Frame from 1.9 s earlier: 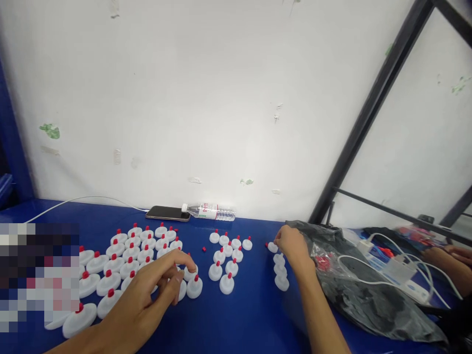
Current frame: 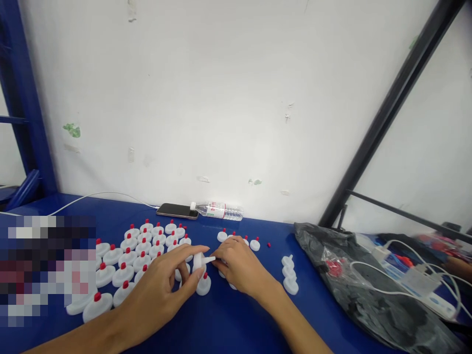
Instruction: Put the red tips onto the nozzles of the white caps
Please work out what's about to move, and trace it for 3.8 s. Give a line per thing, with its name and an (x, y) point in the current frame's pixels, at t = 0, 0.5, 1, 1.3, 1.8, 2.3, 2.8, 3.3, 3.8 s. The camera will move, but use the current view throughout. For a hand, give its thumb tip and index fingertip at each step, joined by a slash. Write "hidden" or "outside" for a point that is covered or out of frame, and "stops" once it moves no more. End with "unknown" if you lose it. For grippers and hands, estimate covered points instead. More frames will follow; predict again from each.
white nozzle cap: (199, 262) (195, 253) (197, 253) (201, 257) (220, 243) (247, 229) (223, 249) (211, 258) (208, 255)
white cap with red tip: (204, 285) (204, 285) (204, 285) (204, 285) (204, 285) (204, 285) (204, 285) (209, 296) (208, 299)
left hand: (204, 264)/(209, 250) (201, 257)/(200, 241) (200, 258)/(202, 241) (206, 263)/(207, 245) (195, 262)/(206, 248) (191, 266)/(207, 263) (196, 274)/(208, 270) (206, 292)/(212, 296) (191, 274)/(206, 268)
right hand: (215, 263)/(209, 263) (215, 260)/(207, 259) (217, 247)/(216, 242) (217, 250)/(215, 242) (220, 242)/(207, 230) (252, 215)/(246, 226) (217, 237)/(218, 242) (215, 249)/(210, 246) (211, 252)/(210, 253)

